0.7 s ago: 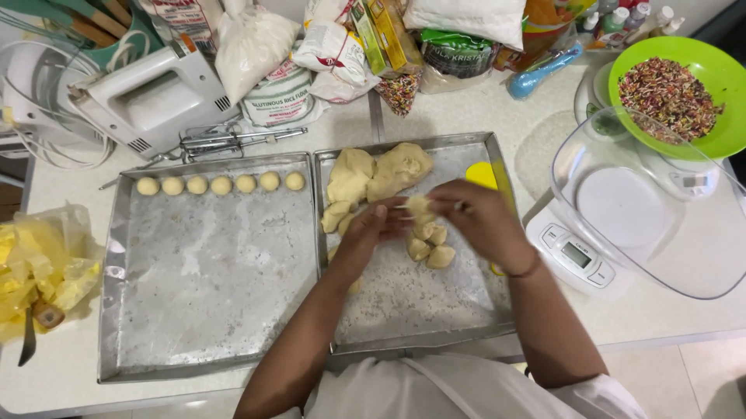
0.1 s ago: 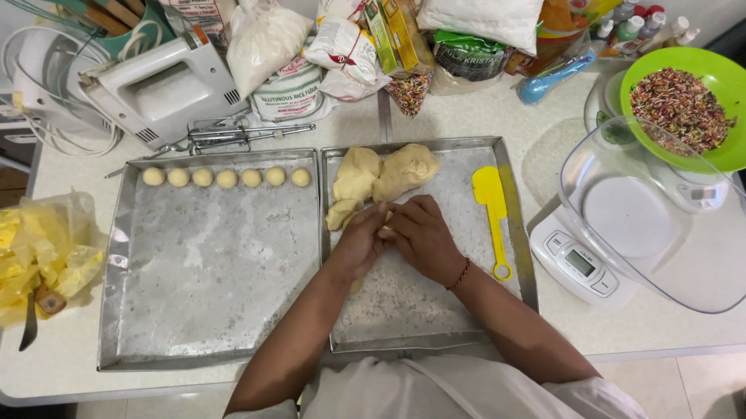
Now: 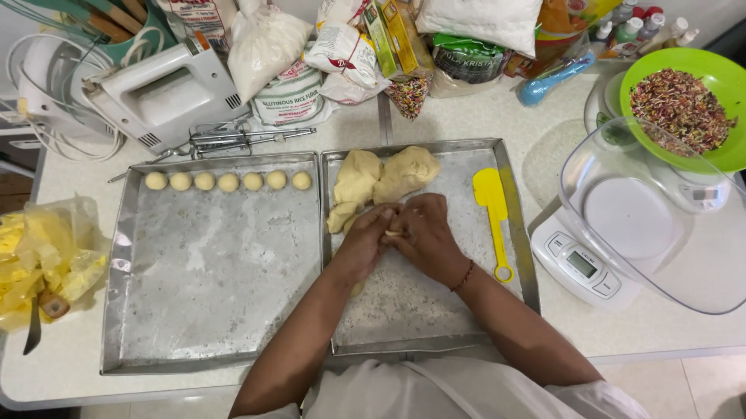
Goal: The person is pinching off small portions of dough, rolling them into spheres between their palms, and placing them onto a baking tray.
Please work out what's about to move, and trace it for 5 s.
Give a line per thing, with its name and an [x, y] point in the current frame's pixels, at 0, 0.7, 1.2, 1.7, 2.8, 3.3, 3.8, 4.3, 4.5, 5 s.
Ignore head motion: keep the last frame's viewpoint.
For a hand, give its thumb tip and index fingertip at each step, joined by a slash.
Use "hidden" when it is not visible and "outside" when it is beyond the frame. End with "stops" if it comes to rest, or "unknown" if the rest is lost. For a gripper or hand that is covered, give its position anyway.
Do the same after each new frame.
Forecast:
left hand: [392, 207]/[405, 206] [384, 203]/[398, 206] [391, 211]/[398, 197] [383, 204]/[398, 207] [400, 219]/[398, 196] [384, 206]/[396, 204] [399, 223]/[397, 196] [395, 211]/[407, 208] [400, 229]/[398, 200] [393, 205]/[407, 205]
right hand: [385, 235]/[396, 227] [393, 221]/[395, 209] [395, 227]/[397, 217] [391, 221]/[393, 219] [387, 239]/[399, 203] [398, 220]/[410, 180] [394, 237]/[392, 215] [399, 226]/[398, 220] [394, 241]/[388, 214] [404, 220]/[395, 211]

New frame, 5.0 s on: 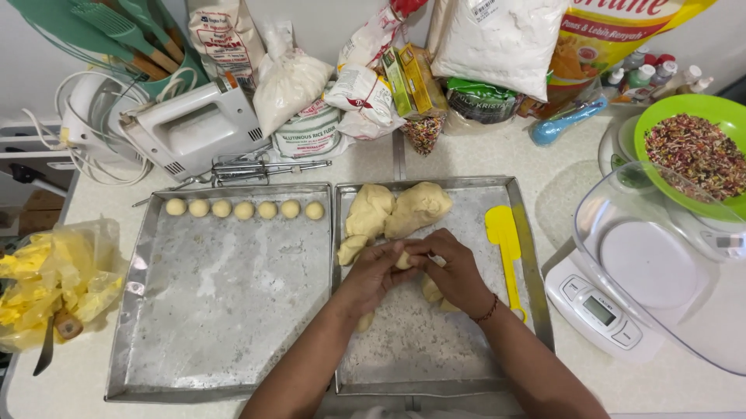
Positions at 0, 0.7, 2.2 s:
left hand: [402, 240]/[417, 240] [402, 240]/[414, 236] [388, 234]/[410, 230]
right hand: [413, 256]/[404, 247] [412, 256]/[411, 242] [431, 237]/[424, 225]

